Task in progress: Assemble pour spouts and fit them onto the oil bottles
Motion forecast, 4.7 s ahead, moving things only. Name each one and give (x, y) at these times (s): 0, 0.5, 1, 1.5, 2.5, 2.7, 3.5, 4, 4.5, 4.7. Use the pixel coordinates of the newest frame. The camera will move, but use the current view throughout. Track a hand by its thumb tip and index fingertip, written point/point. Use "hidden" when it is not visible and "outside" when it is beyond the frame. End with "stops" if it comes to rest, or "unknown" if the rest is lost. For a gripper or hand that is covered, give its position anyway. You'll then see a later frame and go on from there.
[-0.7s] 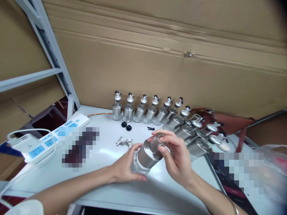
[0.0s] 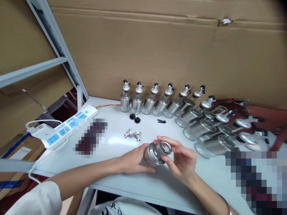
glass oil bottle with steel sleeve: (154, 154) (156, 156) (155, 149) (155, 141) (163, 133) (182, 126) (175, 130) (182, 127) (185, 125) (185, 125)
silver pour spout body: (137, 136) (137, 136) (137, 136) (137, 136) (138, 137) (139, 137) (138, 147) (144, 157) (145, 152) (145, 151)
left hand: (156, 174)/(155, 148) (157, 175)/(155, 150) (151, 165)/(154, 139) (145, 153)/(150, 134) (139, 140)/(141, 133) (139, 140)/(141, 134) (142, 152)/(138, 147) (145, 154)/(147, 160) (147, 146)/(144, 153) (147, 145)/(142, 151)
right hand: (163, 156)/(171, 154) (166, 160)/(170, 157) (161, 151)/(165, 146) (163, 142)/(167, 135) (161, 139)/(181, 124) (177, 128)/(202, 115) (172, 130)/(191, 116) (179, 126)/(205, 112) (152, 148)/(149, 148) (149, 148)/(148, 146)

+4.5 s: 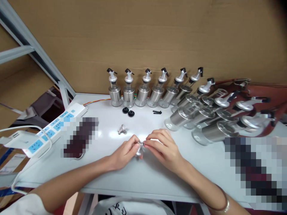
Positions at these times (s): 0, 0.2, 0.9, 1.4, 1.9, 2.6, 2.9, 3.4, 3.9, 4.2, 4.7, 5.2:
silver pour spout body: (140, 149) (140, 147) (142, 141) (143, 141) (144, 143) (144, 143) (145, 144) (145, 145) (145, 145) (144, 146) (146, 146) (147, 148)
small black spout cap: (159, 146) (159, 146) (159, 146) (157, 136) (150, 136) (150, 136) (150, 137) (150, 139) (151, 139) (150, 139) (152, 139) hidden
left hand: (141, 142)/(139, 149) (142, 141)/(137, 148) (143, 148)/(148, 142) (142, 149)/(148, 143) (141, 152)/(147, 143) (142, 152)/(148, 145) (142, 152)/(148, 147) (143, 154)/(149, 150) (142, 156)/(149, 147) (141, 154)/(149, 147) (141, 153)/(149, 147) (145, 156)/(147, 149)
right hand: (146, 144)/(144, 144) (143, 144)/(142, 142) (161, 135)/(159, 137) (158, 137)/(156, 138) (151, 137)/(148, 136) (152, 137)/(150, 138) (151, 137)/(151, 138) (151, 140)/(151, 140) (153, 140)/(151, 141) (151, 139)/(149, 141) (147, 142)/(149, 141) (147, 142)/(145, 145)

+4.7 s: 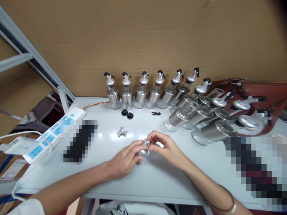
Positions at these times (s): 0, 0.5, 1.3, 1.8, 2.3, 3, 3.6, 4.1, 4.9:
silver pour spout body: (145, 148) (145, 150) (148, 140) (150, 140) (161, 135) (151, 144) (150, 141) (148, 141) (148, 147)
black ribbed rubber stopper: (130, 116) (130, 116) (130, 116) (132, 117) (146, 142) (145, 144) (145, 140) (143, 140) (145, 147)
left hand: (140, 156)/(148, 149) (144, 159)/(146, 151) (128, 111)/(129, 113) (129, 113)/(130, 116) (137, 143)/(140, 146) (137, 144)/(138, 147) (141, 145)/(144, 140) (141, 142)/(143, 139) (145, 150)/(148, 153)
right hand: (145, 145)/(148, 143) (145, 145)/(144, 147) (151, 139)/(149, 139) (152, 139)/(151, 138) (163, 132)/(164, 133) (152, 138)/(153, 141) (153, 139)/(153, 141) (150, 143)/(151, 144) (148, 144)/(152, 147)

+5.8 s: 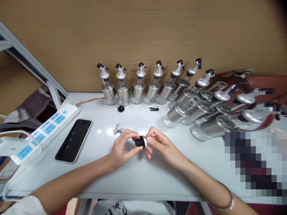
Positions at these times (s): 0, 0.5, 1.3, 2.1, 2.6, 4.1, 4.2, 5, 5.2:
silver pour spout body: (144, 142) (144, 138) (143, 137) (141, 138) (142, 132) (137, 130) (136, 130) (140, 132) (142, 136)
small black spout cap: hidden hidden hidden hidden hidden (134, 125) (134, 124) (138, 124) (141, 128)
black ribbed rubber stopper: (139, 142) (140, 139) (142, 141) (141, 144) (141, 139) (137, 138) (136, 137) (139, 138) (142, 142)
black plastic spout lever: (154, 110) (154, 110) (154, 110) (154, 110) (154, 110) (148, 116) (145, 125) (148, 129) (148, 127)
left hand: (141, 145)/(141, 138) (142, 144)/(142, 139) (139, 144)/(142, 136) (138, 147)/(137, 144) (137, 141)/(138, 135) (140, 140)/(143, 134) (139, 140)/(142, 134) (141, 141)/(143, 129) (143, 146)/(139, 126)
right hand: (146, 137)/(147, 141) (141, 141)/(138, 134) (145, 146)/(140, 136) (145, 149)/(142, 144) (144, 142)/(142, 137) (149, 124)/(146, 123) (149, 127)/(146, 126) (147, 131)/(146, 131) (148, 128)/(147, 128)

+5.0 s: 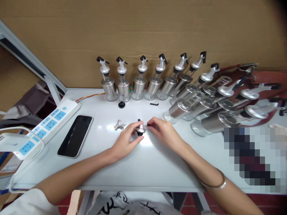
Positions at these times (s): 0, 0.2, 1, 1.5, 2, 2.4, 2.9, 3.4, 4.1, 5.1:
glass oil bottle with steel sleeve: (180, 108) (180, 108) (180, 108) (180, 108) (180, 108) (180, 108) (180, 108) (180, 108) (181, 109) (152, 132)
silver pour spout body: (141, 128) (143, 131) (146, 135) (146, 136) (146, 137) (141, 126) (142, 128) (140, 127) (211, 102) (173, 112)
small black spout cap: (139, 120) (142, 124) (145, 127) hidden hidden hidden hidden hidden hidden hidden
black ribbed rubber stopper: (140, 134) (143, 138) (144, 141) (144, 142) (145, 143) (141, 133) (142, 135) (141, 133) (204, 108) (167, 116)
black plastic spout lever: (149, 125) (149, 123) (148, 129) (149, 129) (148, 129) (142, 119) (143, 122) (140, 119) (227, 93) (187, 103)
left hand: (142, 136)/(144, 125) (144, 141)/(140, 121) (145, 145)/(144, 122) (145, 145)/(145, 123) (146, 147)/(146, 123) (143, 137)/(140, 117) (144, 140)/(141, 119) (140, 134)/(141, 129) (138, 132)/(137, 124) (150, 149)/(148, 127)
right hand: (148, 127)/(147, 126) (149, 124)/(148, 124) (148, 127)/(147, 127) (147, 126)/(149, 128) (147, 128)/(149, 129) (143, 134)/(141, 120) (144, 133)/(145, 129) (141, 142)/(138, 126) (188, 110)/(215, 98) (156, 137)/(180, 112)

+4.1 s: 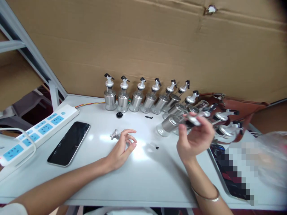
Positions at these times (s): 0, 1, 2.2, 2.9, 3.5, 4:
glass oil bottle with steel sleeve: (172, 123) (146, 143) (146, 156) (146, 158) (146, 163) (148, 155)
silver pour spout body: (194, 120) (166, 125) (161, 132) (160, 137) (158, 140) (165, 132)
black ribbed rubber stopper: (189, 124) (161, 128) (158, 138) (157, 142) (156, 145) (162, 138)
black plastic spout lever: (204, 114) (176, 118) (169, 124) (166, 127) (162, 131) (169, 122)
left hand: (134, 142)/(134, 134) (144, 160)/(143, 138) unknown
right hand: (177, 125)/(196, 117) (151, 146)/(171, 125) (154, 148)/(163, 133) (158, 147)/(157, 136) (160, 149)/(155, 141) (169, 140)/(187, 116)

